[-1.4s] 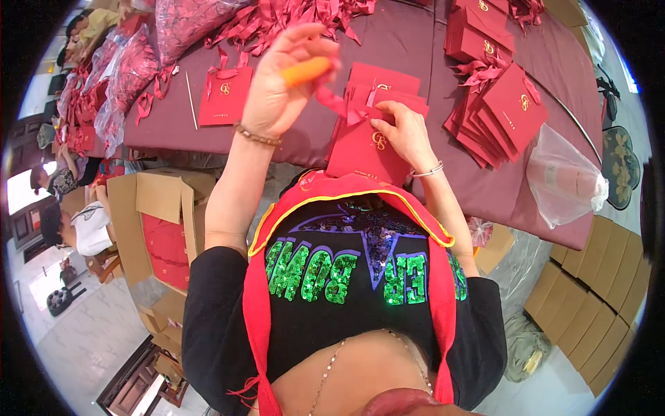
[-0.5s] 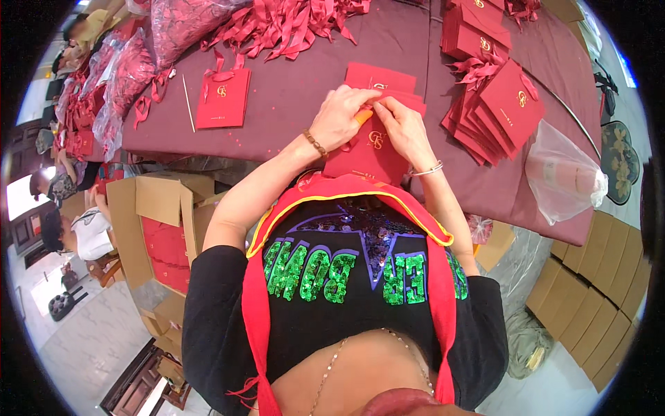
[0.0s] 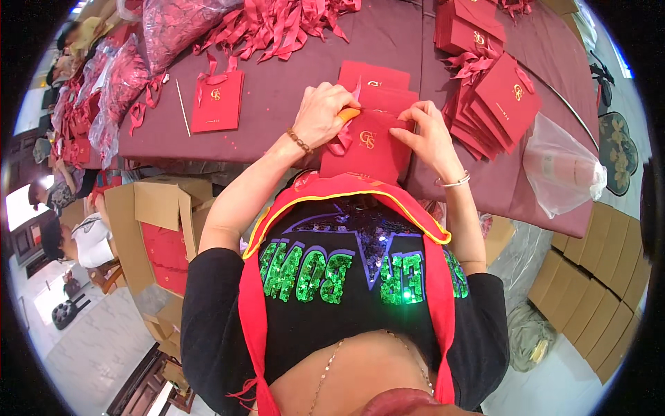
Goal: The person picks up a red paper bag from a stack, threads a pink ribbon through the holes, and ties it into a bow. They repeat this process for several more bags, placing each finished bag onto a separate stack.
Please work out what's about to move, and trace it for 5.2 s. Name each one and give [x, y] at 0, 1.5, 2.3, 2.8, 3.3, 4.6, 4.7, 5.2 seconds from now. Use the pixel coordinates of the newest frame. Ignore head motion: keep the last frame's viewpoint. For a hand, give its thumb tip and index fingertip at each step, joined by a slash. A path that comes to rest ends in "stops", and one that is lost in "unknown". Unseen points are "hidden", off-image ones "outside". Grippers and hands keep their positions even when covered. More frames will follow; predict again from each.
red paper bag with gold logo: [363, 148] [359, 149] [357, 151] [355, 154] [345, 150] [341, 145] [340, 145] [332, 141]
pink ribbon: [341, 140] [321, 138] [321, 135] [330, 142] [338, 148] [334, 149] [332, 149] [360, 102]
left hand: [357, 114]/[356, 109] [374, 135]/[371, 131] [376, 131]/[374, 128] [372, 130]/[370, 120] [366, 120]/[359, 120] [358, 89]/[354, 92] [362, 86]/[357, 90] [298, 11]/[310, 10]
right hand: [396, 131]/[403, 119] [390, 130]/[391, 123] [393, 135]/[394, 129] [389, 137]/[386, 127] [380, 139]/[376, 127] [371, 134]/[373, 125] [368, 133]/[369, 124] [376, 131]/[380, 123]

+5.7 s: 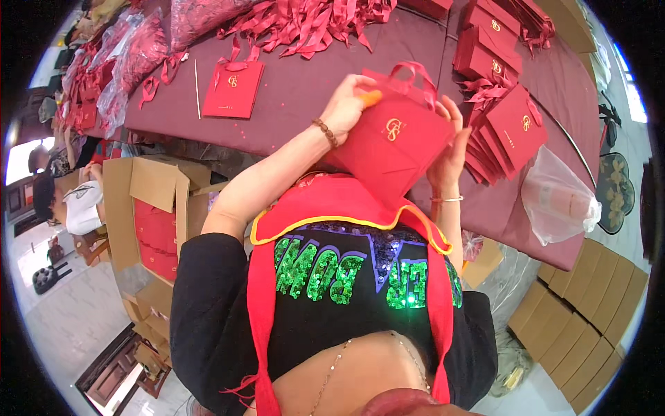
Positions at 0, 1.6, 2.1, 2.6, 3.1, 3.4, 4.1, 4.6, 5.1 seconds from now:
red paper bag with gold logo: [391, 140] [375, 150] [376, 155] [381, 159] [381, 161] stops
pink ribbon: [412, 79] [410, 100] [405, 100] [402, 105] stops
pink ribbon: hidden [300, 118] [294, 132] [322, 156] hidden hidden hidden hidden hidden
left hand: [378, 94]/[374, 83] [311, 97]/[313, 92] [324, 78]/[316, 76] [365, 123]/[369, 117] [372, 127]/[377, 121] [376, 128]/[378, 123] [375, 124]/[376, 120] [373, 128]/[375, 124] [381, 128]/[380, 115]
right hand: [457, 124]/[446, 98] [383, 132]/[390, 116] [385, 140]/[388, 120] stops

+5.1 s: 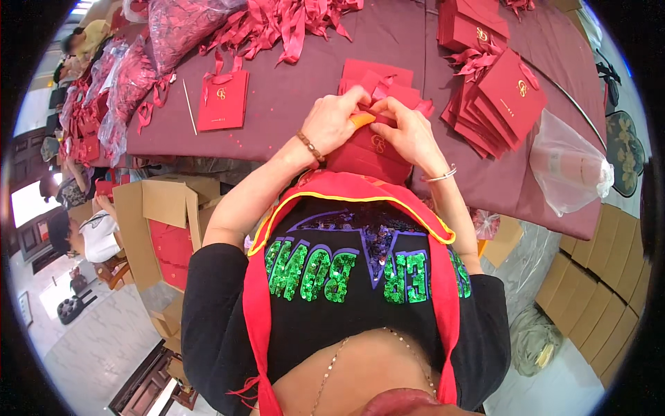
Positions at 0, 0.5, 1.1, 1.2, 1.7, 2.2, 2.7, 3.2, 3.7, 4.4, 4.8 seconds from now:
red paper bag with gold logo: [371, 152] [364, 152] [372, 147] [371, 148] [376, 147] [378, 121] [372, 134] [360, 145] stops
pink ribbon: [384, 88] [371, 87] [375, 95] [372, 97] [377, 96] [389, 71] [378, 80] [395, 106] stops
pink ribbon: hidden [332, 143] [342, 137] [340, 137] [351, 128] [328, 111] [296, 87] [329, 155] [315, 135] stops
left hand: [369, 115]/[366, 103] [355, 116]/[353, 116] [353, 98]/[347, 97] [352, 104]/[347, 106] [348, 130]/[343, 103] [300, 149]/[299, 108] [226, 129]/[242, 68] [377, 117]/[379, 108] [375, 127]/[380, 110] [376, 129]/[364, 130] [371, 131]/[367, 129]
right hand: [375, 125]/[377, 108] [368, 133]/[370, 121] [374, 129]/[378, 113] [385, 134]/[389, 119] [409, 141]/[411, 130] [415, 105]/[417, 94] [405, 115]/[406, 105] [389, 130]/[392, 118] [390, 130]/[394, 119] [389, 130]/[390, 121] [388, 133]/[388, 121]

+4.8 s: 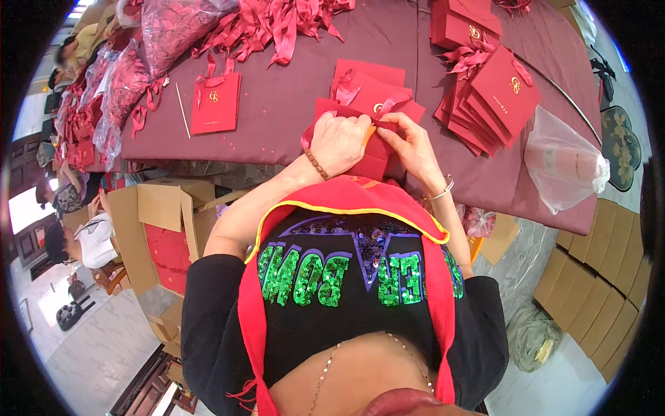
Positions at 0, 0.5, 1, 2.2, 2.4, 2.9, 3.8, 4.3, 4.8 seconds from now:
red paper bag with gold logo: [352, 144] [350, 151] [346, 146] [343, 145] [342, 145] [337, 142] [226, 87] [212, 103] [210, 102]
red paper bag with gold logo: [391, 110] [391, 110] [391, 110] [391, 110] [391, 110] [391, 110] [391, 110] [359, 122] [361, 127]
pink ribbon: [387, 106] [389, 104] [390, 103] [384, 107] [381, 106] [367, 81] hidden hidden hidden
pink ribbon: [308, 141] [339, 155] [338, 151] [333, 150] [332, 151] [342, 118] [239, 77] [208, 69] [208, 69]
left hand: [364, 131]/[360, 129] [370, 121]/[367, 117] [373, 114]/[368, 116] [370, 83]/[374, 82] [379, 89]/[380, 90] [380, 38]/[369, 37] [225, 110]/[222, 74] [242, 96]/[230, 86] [294, 83]/[288, 82]
right hand: [381, 132]/[381, 120] [382, 135]/[379, 123] [380, 134]/[380, 124] [377, 137]/[380, 128] [375, 136]/[377, 125] [362, 144]/[372, 117] [377, 96]/[392, 72] [402, 96]/[402, 89] [386, 110]/[394, 92]

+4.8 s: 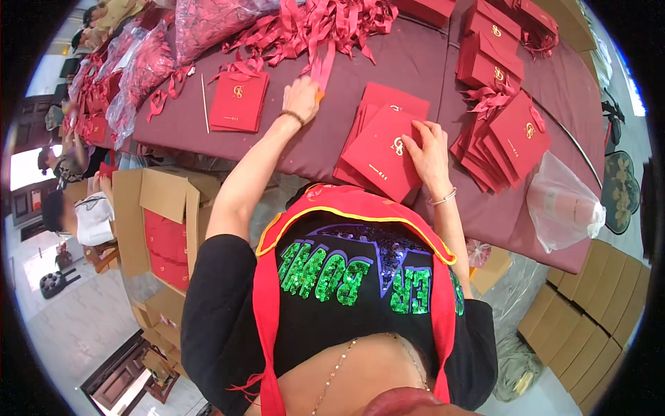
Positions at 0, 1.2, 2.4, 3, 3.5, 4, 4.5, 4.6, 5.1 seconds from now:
red paper bag with gold logo: [387, 154] [382, 168] [372, 170] [367, 168] [377, 165] stops
pink ribbon: [323, 68] [307, 127] [313, 115] [332, 144] [338, 144] [338, 159] [367, 128] [374, 121] [367, 124]
left hand: [320, 96]/[315, 93] [371, 136]/[371, 131] [371, 139]/[367, 128] [382, 124]/[378, 125] [319, 112]/[301, 115] [381, 124]/[390, 118] [382, 132]/[384, 125] [386, 144]/[385, 137] [389, 157]/[386, 152]
right hand: [407, 138]/[417, 122] [393, 143]/[399, 130] [386, 150]/[390, 138] [376, 158]/[375, 148] [391, 147]/[398, 134] [389, 148]/[398, 134] [406, 155]/[410, 147] stops

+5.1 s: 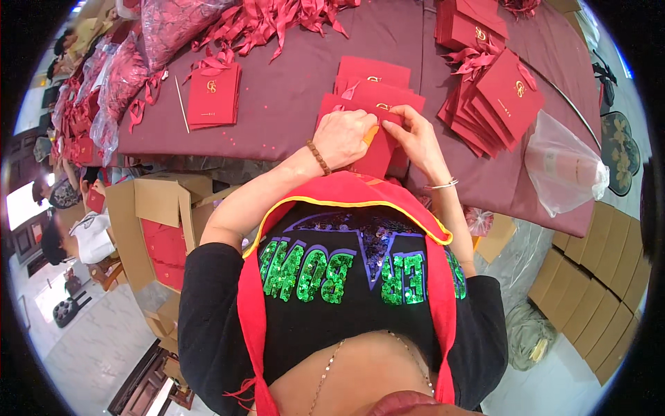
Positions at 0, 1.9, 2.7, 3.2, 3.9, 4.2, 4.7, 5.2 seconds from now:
red paper bag with gold logo: [355, 140] [350, 146] [340, 142] [333, 125] [364, 132] [364, 137] stops
pink ribbon: [344, 99] [336, 154] [347, 110] [364, 81] [366, 76] [356, 85] stops
pink ribbon: hidden hidden hidden hidden [277, 31] [288, 44] [284, 96] [284, 115]
left hand: [372, 130]/[369, 126] [371, 112]/[368, 113] [359, 41]/[353, 44] [354, 80]/[372, 79] [284, 52]/[277, 47] [283, 85]/[279, 85] [279, 54]/[271, 53] [292, 62]/[294, 56]
right hand: [388, 126]/[390, 117] [380, 131]/[380, 121] [372, 138]/[374, 121] [383, 121]/[390, 104] [393, 122]/[397, 103] [393, 128]/[400, 109] [369, 115]/[378, 96] [366, 117]/[376, 101]

